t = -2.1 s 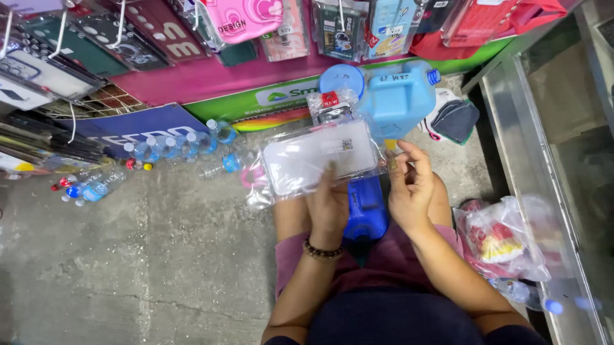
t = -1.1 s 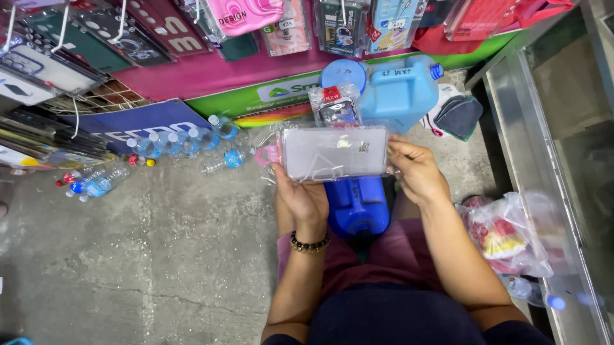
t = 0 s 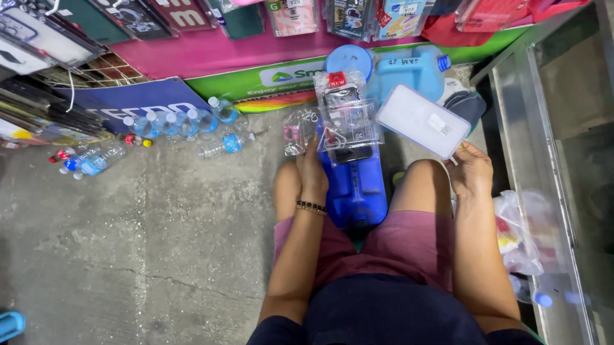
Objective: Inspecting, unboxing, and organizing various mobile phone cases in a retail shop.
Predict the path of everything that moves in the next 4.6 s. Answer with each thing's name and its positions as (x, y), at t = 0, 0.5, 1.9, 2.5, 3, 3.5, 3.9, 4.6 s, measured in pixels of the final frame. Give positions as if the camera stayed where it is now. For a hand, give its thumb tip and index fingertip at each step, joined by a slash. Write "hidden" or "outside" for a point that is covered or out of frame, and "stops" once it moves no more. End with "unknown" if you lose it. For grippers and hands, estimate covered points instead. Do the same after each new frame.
clear phone case with ring: (423, 122) (378, 117) (362, 151) (359, 152) (366, 152) (363, 170) (367, 162) (355, 157)
white foam insert: (423, 122) (378, 117) (407, 146) (411, 151) (421, 157) (406, 167) (441, 148) (412, 156)
clear plastic packaging sleeve: (331, 127) (319, 134) stops
left hand: (315, 138)/(313, 129) (358, 156)/(355, 138) (350, 164)/(357, 150) (361, 172)/(318, 143) (361, 175)/(345, 160) (368, 186)/(358, 151) (357, 176)/(362, 149) (349, 170)/(348, 151)
right hand: (459, 144)/(454, 138) (416, 152)/(409, 148) (397, 170)/(415, 142) (398, 176)/(412, 160) (401, 179)/(421, 166) (399, 192)/(408, 160) (426, 172)/(433, 155) (406, 179)/(408, 159)

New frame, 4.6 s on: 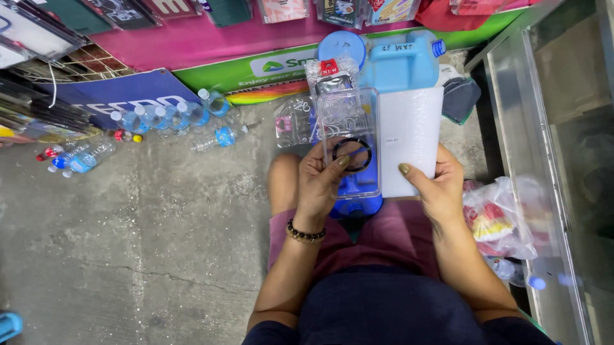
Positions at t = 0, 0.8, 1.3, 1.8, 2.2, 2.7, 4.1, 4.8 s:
clear phone case with ring: (350, 144) (349, 146) (350, 161) (342, 160) (342, 159) (339, 159) (346, 151) (337, 149)
white foam insert: (410, 142) (408, 146) (385, 153) (435, 133) (430, 136) (400, 138) (352, 151) (339, 149)
left hand: (344, 159)/(343, 138) (346, 158)/(340, 129) (362, 188)/(375, 139) (300, 151)/(358, 130) (299, 151)/(356, 130) (303, 156)/(348, 127) (341, 169)/(344, 137) (306, 147)/(362, 132)
right hand: (403, 167)/(405, 145) (402, 169)/(403, 146) (394, 173)/(383, 157) (426, 144)/(426, 169) (423, 138)/(424, 176) (417, 154)/(399, 161) (372, 184)/(366, 170) (344, 215)/(344, 173)

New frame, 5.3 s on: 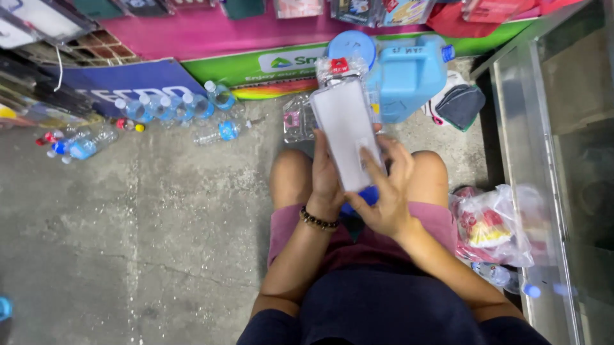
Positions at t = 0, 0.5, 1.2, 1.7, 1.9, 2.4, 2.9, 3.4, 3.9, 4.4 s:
clear phone case with ring: (347, 136) (349, 145) (393, 149) (405, 138) (391, 132) (430, 92) (459, 103) (419, 165) (387, 191) (387, 179)
white foam insert: (347, 136) (349, 145) (393, 149) (405, 138) (391, 132) (430, 92) (459, 101) (419, 165) (387, 191) (387, 179)
clear plastic packaging sleeve: (303, 117) (303, 117) (321, 120) (345, 144) (351, 154) (386, 129) (356, 100) (332, 84) (351, 84) (329, 85)
left hand: (314, 130)/(364, 116) (315, 136)/(369, 126) (311, 131)/(313, 139) (332, 133)/(333, 132) (353, 139)/(353, 136) (375, 177)/(369, 161) (359, 179)/(359, 147) (349, 172)/(335, 122) (357, 170)/(333, 120) (350, 176)/(337, 126)
right hand: (345, 191)/(359, 152) (347, 197)/(413, 129) (401, 170)/(398, 162) (422, 150)/(414, 146) (408, 144)/(399, 138) (430, 116)/(422, 103) (453, 117)/(435, 123) (426, 156)/(412, 165) (393, 174)/(386, 174) (410, 165)/(402, 161)

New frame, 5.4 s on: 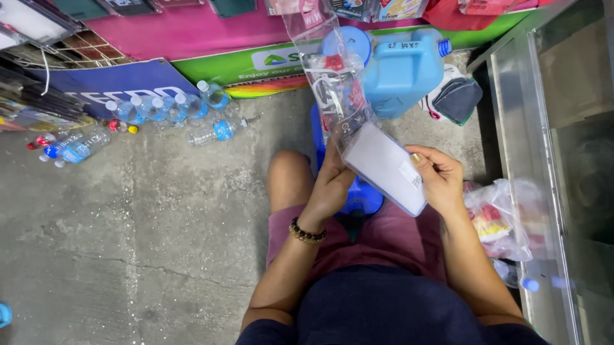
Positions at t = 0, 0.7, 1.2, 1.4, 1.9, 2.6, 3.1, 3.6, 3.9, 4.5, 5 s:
clear phone case with ring: (386, 169) (353, 161) (381, 131) (390, 130) (370, 138) (360, 129) (348, 117) (355, 120) (365, 122) (375, 115) (390, 118)
white foam insert: (386, 169) (353, 161) (381, 131) (390, 130) (370, 138) (360, 129) (348, 117) (355, 120) (365, 122) (375, 115) (390, 118)
clear plastic packaging sleeve: (331, 77) (332, 101) (382, 116) (390, 127) (369, 129) (356, 117) (344, 108) (352, 111) (361, 113) (374, 101) (393, 101)
left hand: (361, 168)/(345, 121) (339, 149)/(340, 132) (374, 177)/(381, 159) (381, 182)/(389, 163) (359, 161)/(366, 149) (349, 157)/(357, 139) (356, 158)/(347, 125) (368, 173)/(356, 130) (365, 175)/(331, 122) (362, 170)/(353, 179) (363, 168)/(352, 181)
right hand: (413, 157)/(407, 149) (376, 206)/(378, 160) (386, 175)/(420, 133) (395, 168)/(420, 128) (380, 193)/(389, 157) (385, 180)/(394, 165) (386, 183)/(401, 148) (391, 172)/(396, 163) (398, 167)/(404, 162) (404, 164)/(410, 165) (385, 168)/(418, 124)

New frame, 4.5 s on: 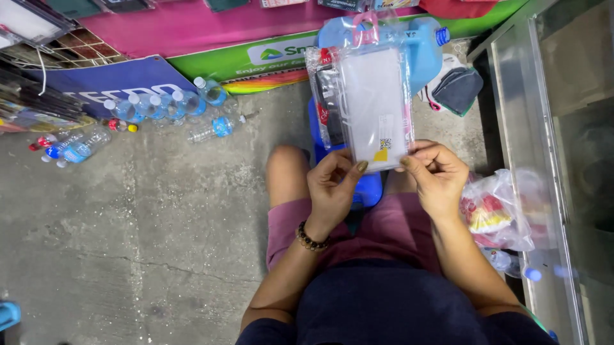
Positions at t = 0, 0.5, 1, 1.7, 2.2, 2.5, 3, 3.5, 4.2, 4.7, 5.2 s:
clear phone case with ring: (375, 109) (390, 112) (394, 118) (393, 94) (333, 120) (349, 125) (368, 133) (422, 105) outside outside outside
white foam insert: (375, 109) (390, 112) (394, 118) (393, 94) (331, 116) (347, 120) (367, 128) (422, 99) outside outside outside
clear plastic packaging sleeve: (374, 95) (393, 95) (398, 98) (399, 78) (326, 110) (344, 112) (364, 118) (421, 91) outside outside hidden
left hand: (362, 166)/(353, 175) (364, 163)/(353, 177) (364, 164)/(352, 177) (356, 156)/(344, 144) (342, 156)/(346, 146) (352, 163)/(355, 152) (338, 133)/(335, 85) (390, 94)/(398, 32) unknown
right hand: (405, 159)/(411, 160) (386, 163)/(419, 118) (391, 152)/(391, 139) (392, 154)/(397, 146) (381, 163)/(394, 139) (388, 158)/(387, 151) (401, 162)/(400, 155) (432, 147)/(439, 131) outside outside outside

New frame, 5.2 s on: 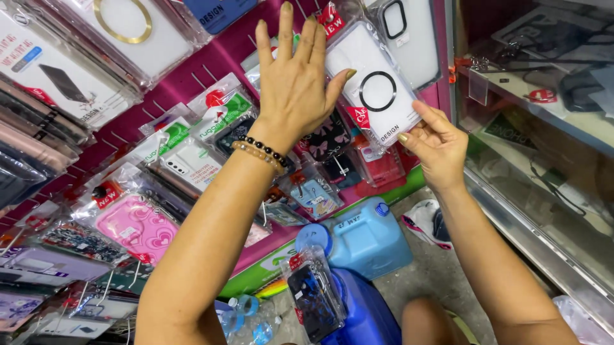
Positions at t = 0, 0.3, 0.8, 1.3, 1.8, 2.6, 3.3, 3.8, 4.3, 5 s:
clear phone case with ring: (372, 83) (371, 85) (361, 77) (339, 81) hidden hidden hidden hidden hidden hidden
white foam insert: (370, 80) (369, 82) (361, 75) (338, 79) hidden hidden hidden hidden hidden hidden
clear plastic packaging sleeve: (366, 74) (365, 75) (357, 68) (337, 76) hidden hidden hidden hidden hidden hidden
packaged black phone case with blue pattern: (315, 297) (315, 297) (315, 297) (315, 297) (315, 297) (316, 316) outside outside outside outside
left hand: (349, 70)/(316, 24) (353, 74)/(322, 26) (360, 82)/(364, 43) (396, 141)/(396, 114) outside/(319, 318) outside outside outside outside outside
right hand: (402, 138)/(416, 102) (400, 135)/(410, 102) (373, 126)/(393, 88) (386, 239)/(390, 212) (360, 320)/(358, 296) outside/(345, 327) outside outside (348, 344)/outside (349, 344)/(346, 338)

